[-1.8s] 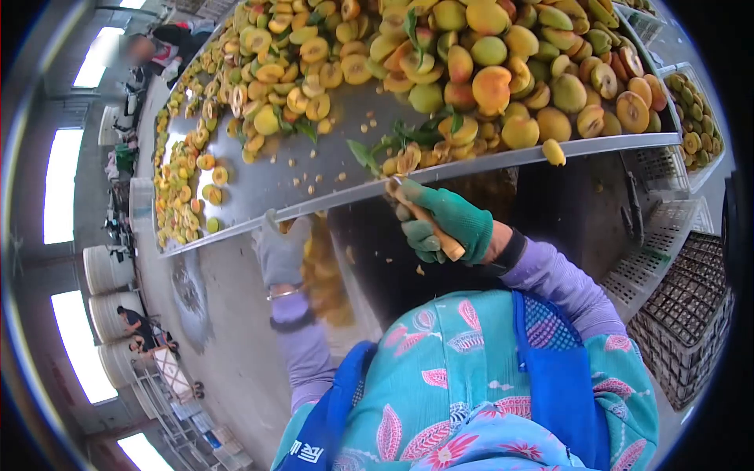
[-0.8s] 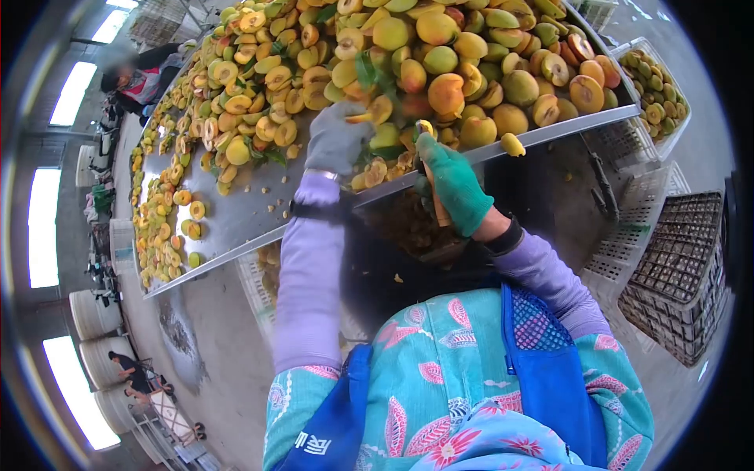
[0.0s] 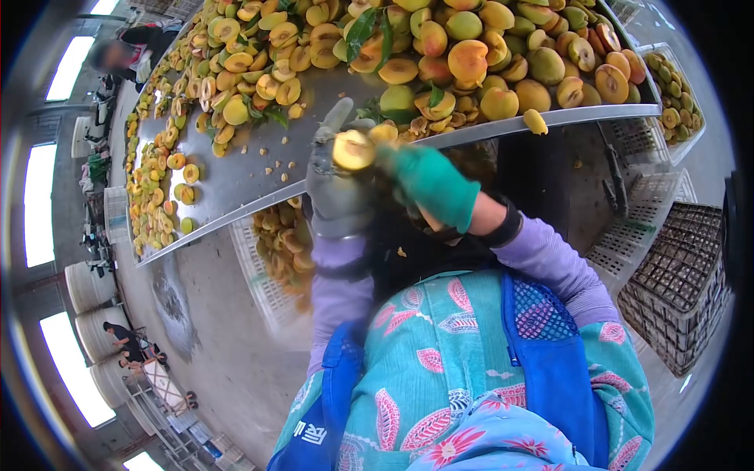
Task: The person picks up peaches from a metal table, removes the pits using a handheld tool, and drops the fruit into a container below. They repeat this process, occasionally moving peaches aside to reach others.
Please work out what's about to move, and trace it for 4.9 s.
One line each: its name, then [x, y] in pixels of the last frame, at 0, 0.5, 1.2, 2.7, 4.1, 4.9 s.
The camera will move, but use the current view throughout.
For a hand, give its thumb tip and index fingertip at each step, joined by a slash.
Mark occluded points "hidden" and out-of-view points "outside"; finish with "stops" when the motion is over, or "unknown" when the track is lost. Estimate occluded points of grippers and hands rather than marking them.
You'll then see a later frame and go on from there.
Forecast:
wooden-handled pitting tool: [411, 192] [398, 184] [397, 198] [414, 214] [436, 158] [398, 186]
yellow peach half: [352, 150] [363, 152] [368, 156] [392, 150] hidden hidden
green-skinned peach half: [398, 101] [398, 101] [398, 101] [398, 101] [347, 111] [371, 134]
left hand: [329, 134]/[346, 111] [371, 138]/[362, 112] [349, 144]/[363, 128] [380, 130]/[404, 130] [343, 111]/[356, 95] [338, 114]/[359, 109]
right hand: [392, 132]/[391, 160] [372, 163]/[382, 172] [372, 174]/[376, 194] [391, 160]/[383, 194] [419, 131]/[411, 150] [371, 158]/[368, 164]

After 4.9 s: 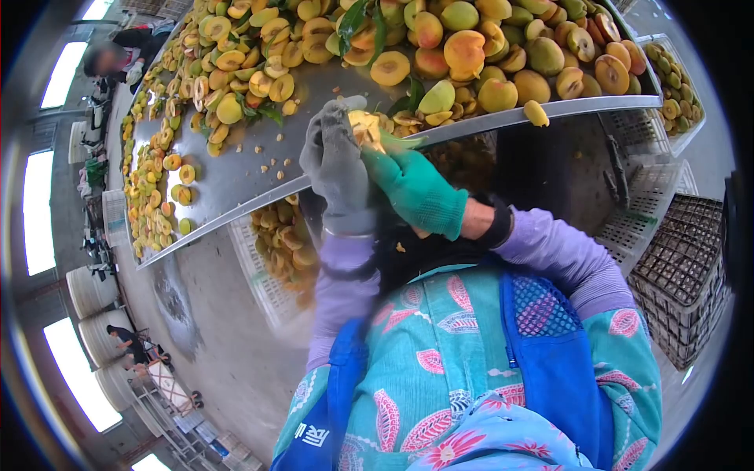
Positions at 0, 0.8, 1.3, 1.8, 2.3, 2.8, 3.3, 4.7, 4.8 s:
wooden-handled pitting tool: [395, 183] [402, 189] [395, 213] [358, 242] [423, 201] [438, 135] [393, 163] [495, 146] [480, 140]
green-skinned peach half: [365, 130] [388, 129] [372, 151] [324, 178] hidden hidden hidden hidden hidden
orange-yellow peach half: [390, 68] [390, 68] [390, 68] [390, 68] [390, 68] [378, 80] [371, 122] hidden hidden
pale green peach half: [436, 98] [436, 98] [436, 98] [436, 98] [436, 98] [436, 98] [436, 98] [434, 85] [414, 101]
left hand: [330, 111]/[353, 104] [392, 112]/[396, 112] [354, 122]/[383, 128] [296, 155]/[326, 147] [263, 209]/[260, 205] [389, 78]/[384, 64] [338, 107]/[364, 99] [444, 93]/[437, 75] [418, 98]/[419, 79]
right hand: [366, 155]/[364, 160] [385, 133]/[376, 168] [367, 160]/[370, 208] [331, 191]/[337, 240] [400, 165]/[402, 203] [416, 115]/[420, 131] [371, 153]/[386, 154] [501, 96]/[480, 115] [459, 98]/[447, 115]

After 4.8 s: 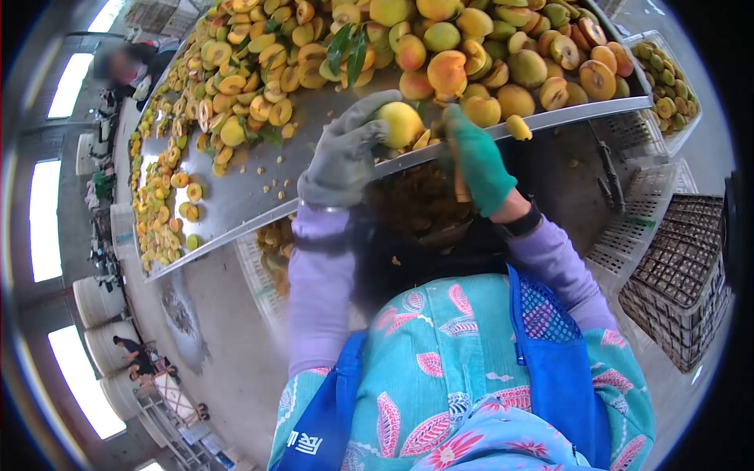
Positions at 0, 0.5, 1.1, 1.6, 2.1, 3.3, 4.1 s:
wooden-handled pitting tool: [458, 159] [387, 197] [396, 203] [381, 223] [371, 226] [393, 224] [386, 126]
pale green peach half: [398, 124] [364, 170] [371, 170] [366, 154] [350, 163] [264, 235] hidden
bunch of leaves and peach scraps: [392, 144] [392, 144] [392, 144] [392, 144] [392, 144] [392, 144] [354, 153]
left hand: [396, 124]/[399, 105] [319, 159]/[359, 146] [335, 163]/[356, 148] [339, 135]/[358, 138] [308, 152]/[342, 142] [260, 209]/[266, 204] [374, 158]/[364, 135]
right hand: [436, 121]/[427, 137] [364, 194]/[384, 190] [367, 192]/[372, 201] [355, 174]/[352, 201] [341, 183]/[347, 216] [367, 201]/[375, 211] [365, 121]/[371, 126]

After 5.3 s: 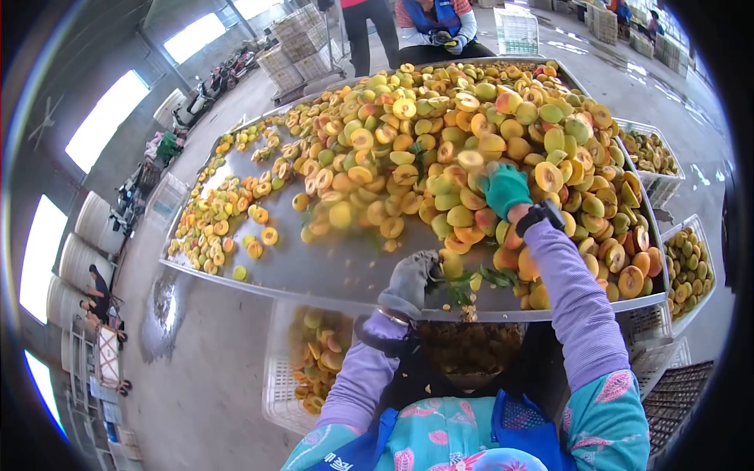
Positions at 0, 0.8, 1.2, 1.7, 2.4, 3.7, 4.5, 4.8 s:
wooden-handled pitting tool: hidden hidden hidden [498, 319] [462, 331] [478, 323] [477, 338] [474, 341]
golden peach half: hidden hidden [448, 290] [443, 291] [452, 308] [467, 307] [469, 311] [470, 315]
left hand: [434, 256]/[443, 257] [449, 290]/[452, 285] [466, 355]/[473, 343] [448, 295]/[440, 276] [441, 294]/[455, 280] [459, 302]/[462, 288] [455, 299]/[464, 293] [459, 300]/[464, 295]
right hand: [481, 178]/[491, 171] [456, 262]/[454, 265] [460, 265]/[464, 266] [493, 312]/[492, 313] [453, 323]/[462, 323] [467, 317]/[477, 317] [471, 330]/[481, 330] [467, 332]/[470, 331]

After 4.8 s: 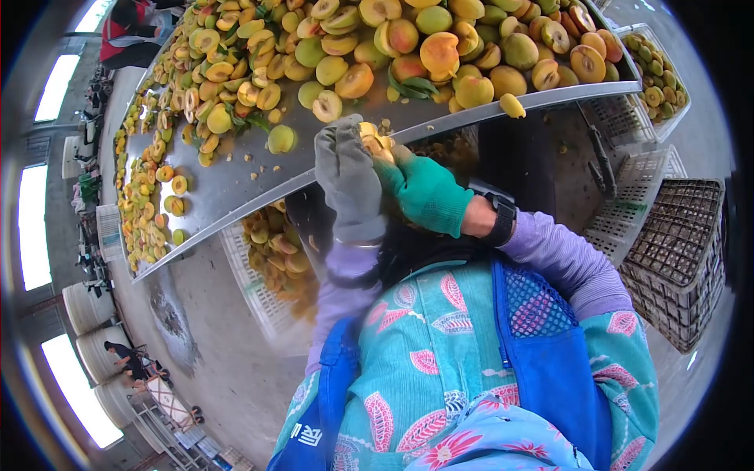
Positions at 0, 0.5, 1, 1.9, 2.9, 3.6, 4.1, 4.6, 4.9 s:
wooden-handled pitting tool: [396, 172] [387, 190] [388, 184] [354, 198] [351, 168] [355, 176] [370, 177] [373, 180] [371, 189]
golden peach half: [372, 140] [369, 120] [370, 124] [337, 139] hidden hidden hidden hidden hidden
pale yellow peach half: [328, 106] [328, 106] [328, 106] [328, 106] [319, 141] [328, 138] [343, 140] [348, 132] [347, 132]
left hand: [345, 127]/[352, 120] [348, 97]/[363, 100] [350, 104]/[376, 109] [288, 159]/[307, 146] [292, 126]/[319, 114] [305, 127]/[327, 117] [314, 120]/[343, 116] [327, 109]/[354, 111] [337, 115]/[356, 114]
right hand: [375, 163]/[389, 162] [367, 135]/[359, 169] [370, 138]/[364, 174] [341, 157]/[334, 196] [328, 161]/[344, 161] [336, 157]/[337, 153] [345, 160]/[343, 161] [346, 156]/[343, 162] [345, 155]/[345, 176]

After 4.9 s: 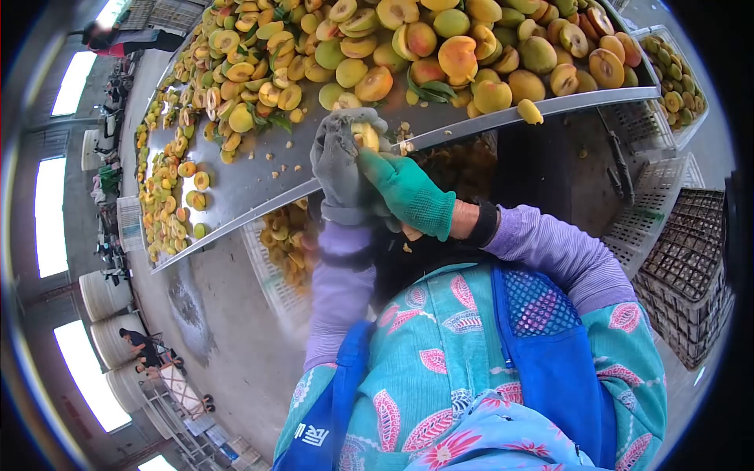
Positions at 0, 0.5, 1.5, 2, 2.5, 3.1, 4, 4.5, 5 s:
wooden-handled pitting tool: [388, 193] [395, 191] [390, 185] [389, 187] [419, 121] [407, 167] [404, 208] [430, 201] [378, 159]
pale yellow peach half: [364, 138] [369, 141] [371, 132] [371, 122] [377, 115] [370, 126] [383, 139] hidden hidden
pale peach half with pit: [346, 104] [346, 104] [346, 104] [346, 104] [346, 104] [346, 104] [346, 104] [346, 104] [337, 137]
left hand: [354, 122]/[373, 120] [353, 108]/[374, 118] [346, 101]/[371, 110] [364, 94]/[380, 99] [359, 115]/[360, 99] [343, 120]/[355, 103] [358, 117]/[388, 126] [290, 191]/[285, 180] [345, 124]/[353, 117]
right hand: [362, 160]/[362, 180] [369, 148]/[367, 180] [365, 149]/[363, 162] [371, 136]/[360, 171] [404, 95]/[399, 113] [388, 156]/[399, 162] [383, 151]/[376, 188] [409, 159]/[405, 194] [363, 156]/[382, 156]

